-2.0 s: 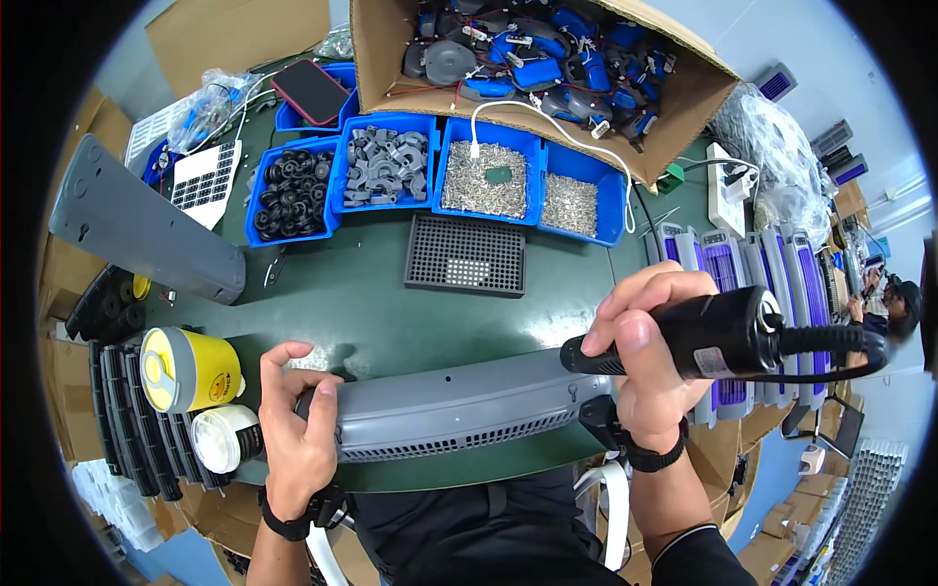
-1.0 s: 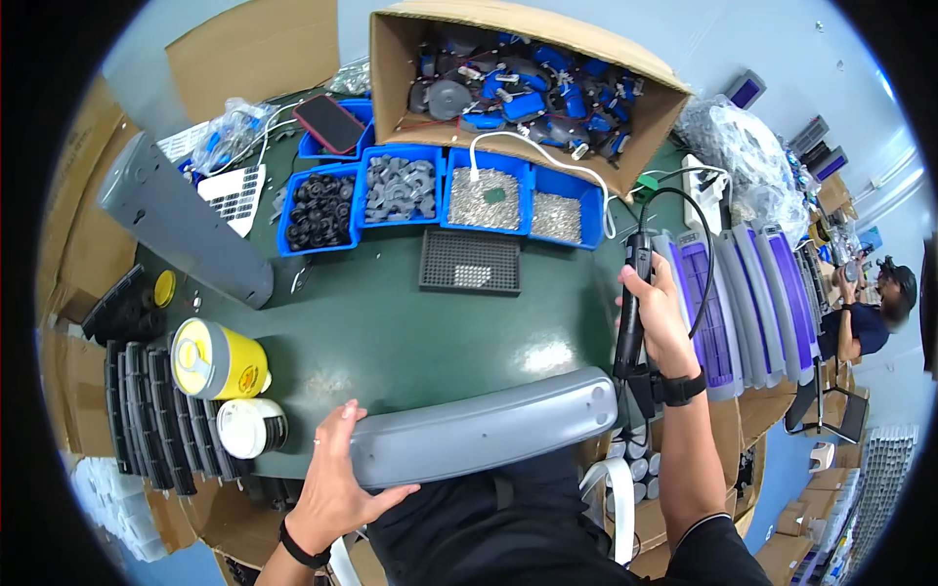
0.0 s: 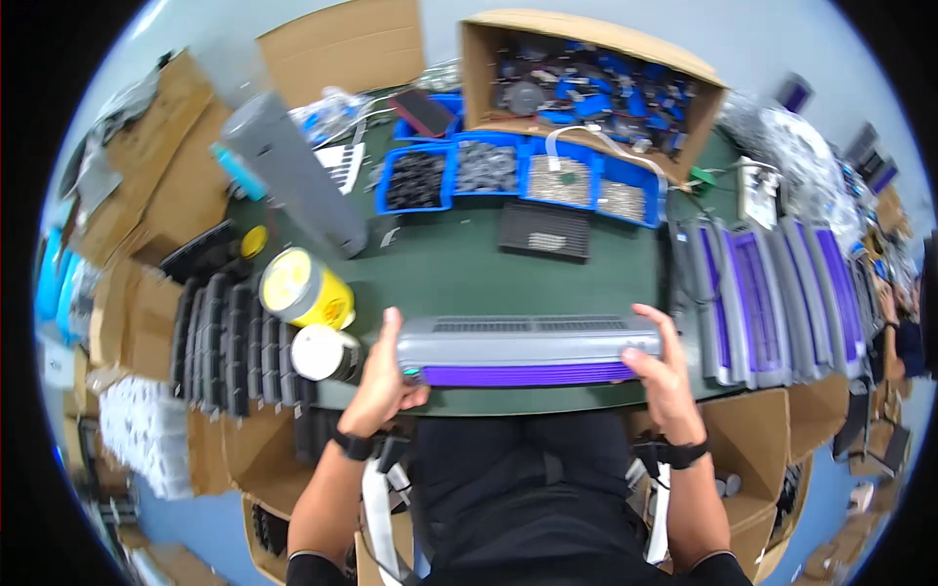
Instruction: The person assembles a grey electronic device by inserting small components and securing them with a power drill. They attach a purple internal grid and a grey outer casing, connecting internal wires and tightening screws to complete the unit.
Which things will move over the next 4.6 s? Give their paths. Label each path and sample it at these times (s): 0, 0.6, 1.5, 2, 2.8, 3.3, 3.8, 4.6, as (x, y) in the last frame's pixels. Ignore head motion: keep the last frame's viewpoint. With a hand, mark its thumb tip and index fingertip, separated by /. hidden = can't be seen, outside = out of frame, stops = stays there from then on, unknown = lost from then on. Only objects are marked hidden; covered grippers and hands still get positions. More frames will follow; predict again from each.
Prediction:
assembled grey and purple tower fan: (528, 352) (528, 350) (530, 351) (789, 485) (717, 459) (707, 468) (716, 468) hidden
left hand: (386, 310)/(434, 349) (391, 313)/(440, 354) (391, 311)/(437, 349) (578, 390)/(571, 388) (508, 321)/(492, 347) (500, 310)/(482, 336) (526, 339)/(522, 348) (283, 123)/(215, 128)
right hand: (625, 353)/(633, 309) (636, 347)/(636, 307) (644, 348)/(636, 315) (867, 524)/(885, 460) (726, 449)/(745, 452) (699, 460)/(716, 462) (737, 452)/(746, 453) (761, 380)/(772, 362)

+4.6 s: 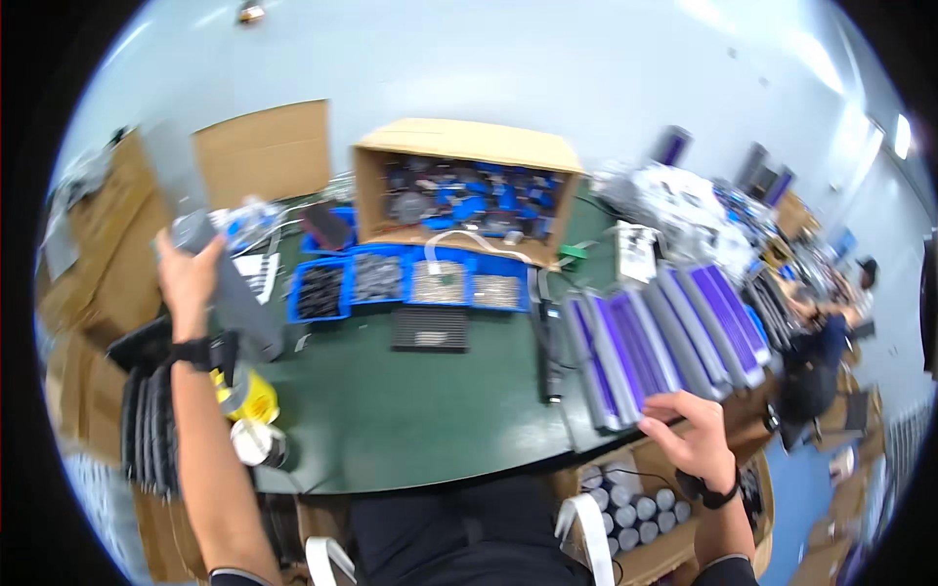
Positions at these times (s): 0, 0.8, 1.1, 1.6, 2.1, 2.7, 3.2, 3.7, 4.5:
grey casing with black fan rotor: (234, 297) (418, 413) (441, 429) (493, 420) (429, 416) stops
grey panel with purple grille: (633, 349) (633, 349) (623, 343) (649, 360) (525, 409) (520, 315) (474, 292) (523, 338) (519, 402)
left hand: (216, 234)/(161, 229) (341, 413)/(309, 363) (372, 463)/(340, 401) (421, 456)/(388, 399) (430, 492)/(425, 412) (534, 401)/(464, 344) (337, 399)/(317, 381) (387, 418)/(389, 413) (426, 445)/(429, 452)
right hand: (646, 420)/(654, 403) (613, 394)/(638, 361) (630, 391)/(642, 359) (689, 398)/(686, 361) (581, 445)/(565, 411) (457, 479)/(462, 413) (474, 361)/(444, 351) (485, 407)/(491, 338) (448, 491)/(470, 374)

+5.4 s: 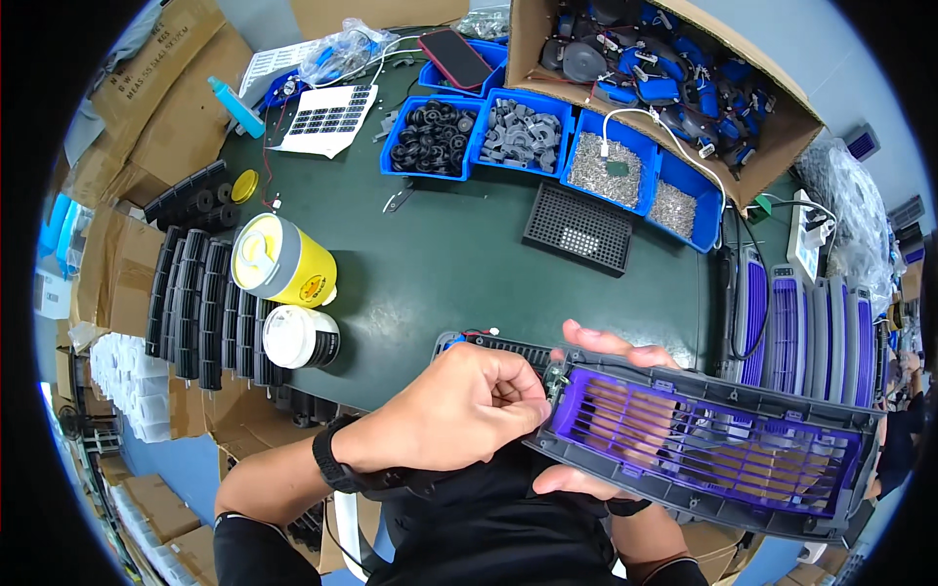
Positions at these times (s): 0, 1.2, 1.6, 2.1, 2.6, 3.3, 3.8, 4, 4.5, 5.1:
grey panel with purple grille: (706, 442) (710, 434) (730, 437) (730, 437) (708, 399) (685, 397) (687, 412) (683, 421) (673, 398) (673, 401)
left hand: (545, 414)/(537, 418) (538, 405)/(525, 367) (515, 374)/(529, 360) (535, 398)/(545, 386) (505, 387)/(508, 380) (503, 397)/(504, 390) (489, 395)/(502, 390) (479, 395)/(497, 391) (498, 374)/(494, 373) (496, 376)/(497, 372)
right hand: (532, 501)/(631, 353) (540, 496)/(632, 340) (550, 489)/(662, 354) (547, 483)/(655, 349) (558, 479)/(633, 320) (518, 481)/(596, 323) (508, 496)/(574, 338) (499, 504)/(561, 346) (512, 492)/(583, 324) (513, 489)/(582, 334)

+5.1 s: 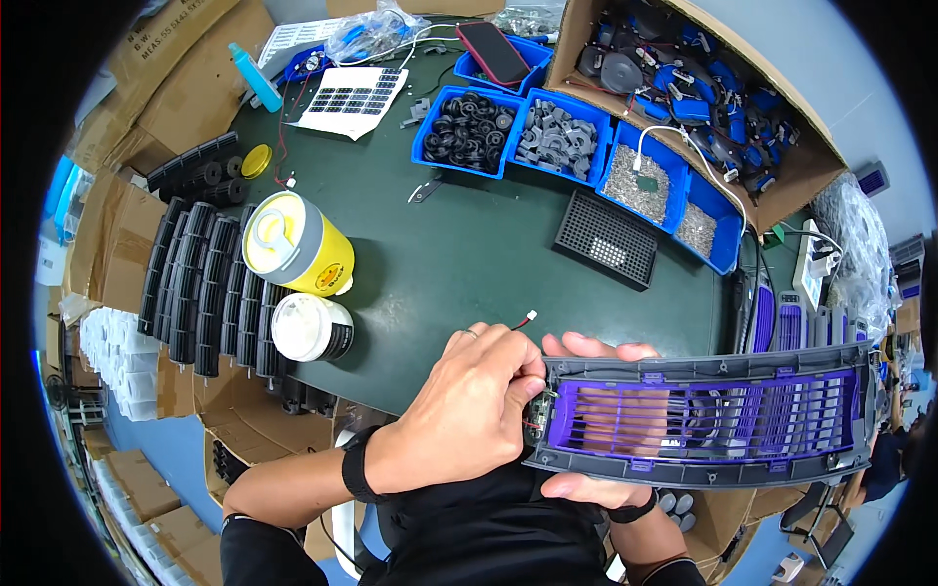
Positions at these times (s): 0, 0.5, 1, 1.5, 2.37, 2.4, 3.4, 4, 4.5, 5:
grey panel with purple grille: (703, 418) (706, 422) (706, 431) (701, 443) (675, 482) (673, 482) (677, 443) (601, 364) (611, 361) (604, 353)
white charging cable: (709, 170) (709, 170) (709, 170) (709, 170) (709, 170) (709, 170) (709, 170) (709, 170) (696, 152) (752, 316)
left hand: (522, 383)/(526, 379) (545, 384)/(527, 364) (514, 307)/(525, 343) (526, 345)/(522, 369) (531, 395)/(527, 390) (532, 396)/(528, 392) (614, 471)/(655, 444) (587, 382)/(589, 354) (621, 386)/(595, 350) (616, 383)/(600, 340)
right hand: (543, 499)/(622, 349) (535, 489)/(623, 341) (522, 470)/(609, 333) (515, 463)/(610, 337) (499, 469)/(597, 356) (498, 472)/(601, 358) (616, 360)/(616, 306) (717, 492)/(728, 448) (654, 180)/(632, 165) (721, 387)/(725, 374)

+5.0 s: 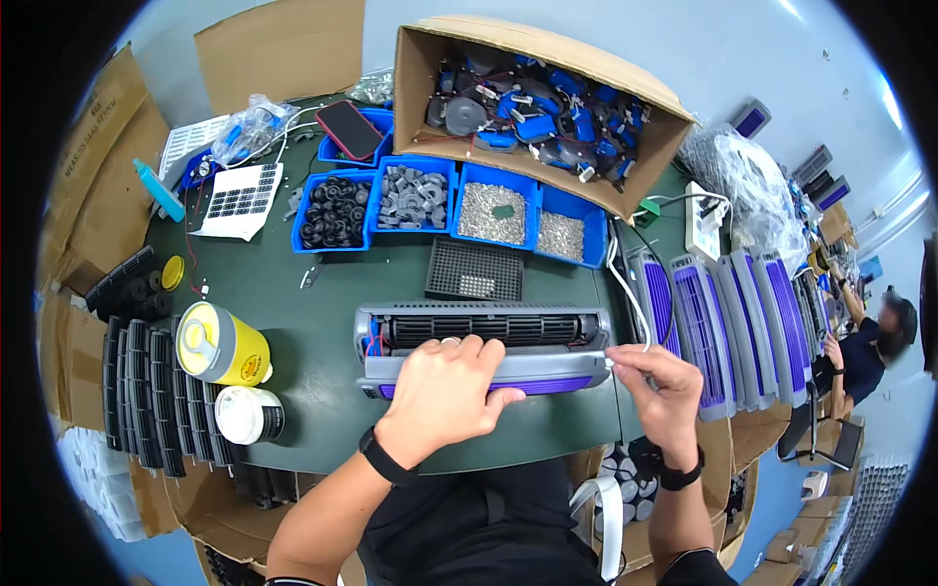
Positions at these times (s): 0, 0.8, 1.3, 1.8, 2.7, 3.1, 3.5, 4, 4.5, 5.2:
grey panel with purple grille: (495, 372) (507, 381) (507, 377) (510, 377) (496, 377) (495, 398) (501, 396) (504, 399) stops
white charging cable: (627, 293) (609, 288) (615, 285) (641, 290) (557, 199) stops
left hand: (516, 395)/(487, 362) (523, 393)/(489, 364) (526, 390)/(492, 363) (524, 391)/(493, 364) (514, 400)/(485, 367) (514, 418)/(484, 389) stops
right hand: (618, 367)/(615, 354) (609, 364)/(603, 359) (614, 368)/(633, 339) (618, 357)/(616, 353) (585, 363)/(582, 353) (586, 386)/(582, 378) (591, 385)/(587, 371) (587, 393)/(577, 382) (588, 393)/(579, 381) (593, 388)/(581, 380)

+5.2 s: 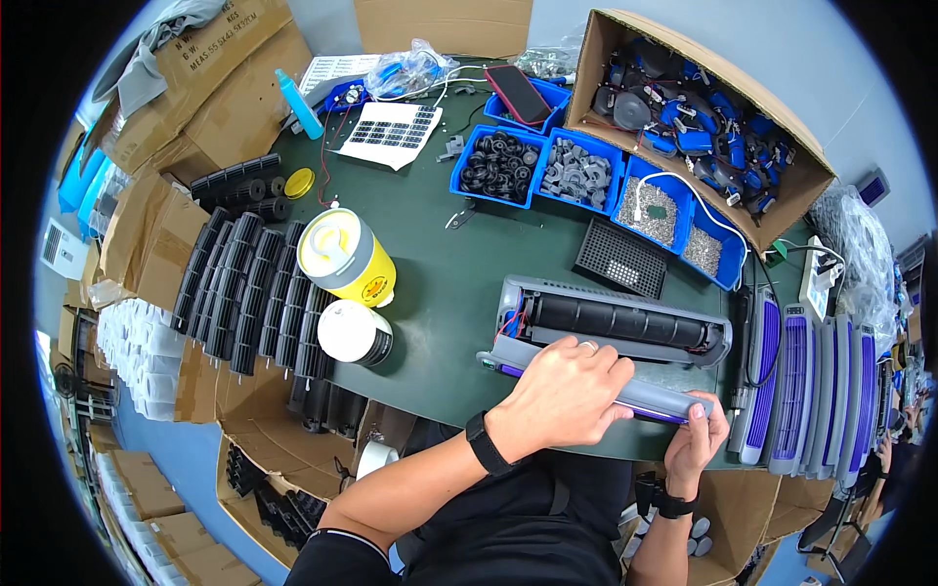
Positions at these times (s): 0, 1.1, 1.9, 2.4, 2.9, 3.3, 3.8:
grey casing with black fan rotor: (619, 322) (619, 322) (619, 322) (619, 322) (619, 322) (615, 323) (614, 295)
grey panel with purple grille: (623, 391) (620, 392) (601, 401) (628, 428) (638, 435) (632, 443) (639, 458)
left hand: (622, 414)/(611, 379) (624, 415)/(609, 379) (597, 428)/(595, 395) (571, 437)/(599, 419) (574, 449)/(597, 425) (586, 374)/(621, 282) (584, 334)/(616, 242)
right hand: (696, 406)/(686, 396) (695, 407)/(684, 397) (641, 440)/(659, 418) (666, 462)/(729, 413) (667, 535)/(759, 408) (637, 524)/(750, 436) (618, 545)/(749, 462)

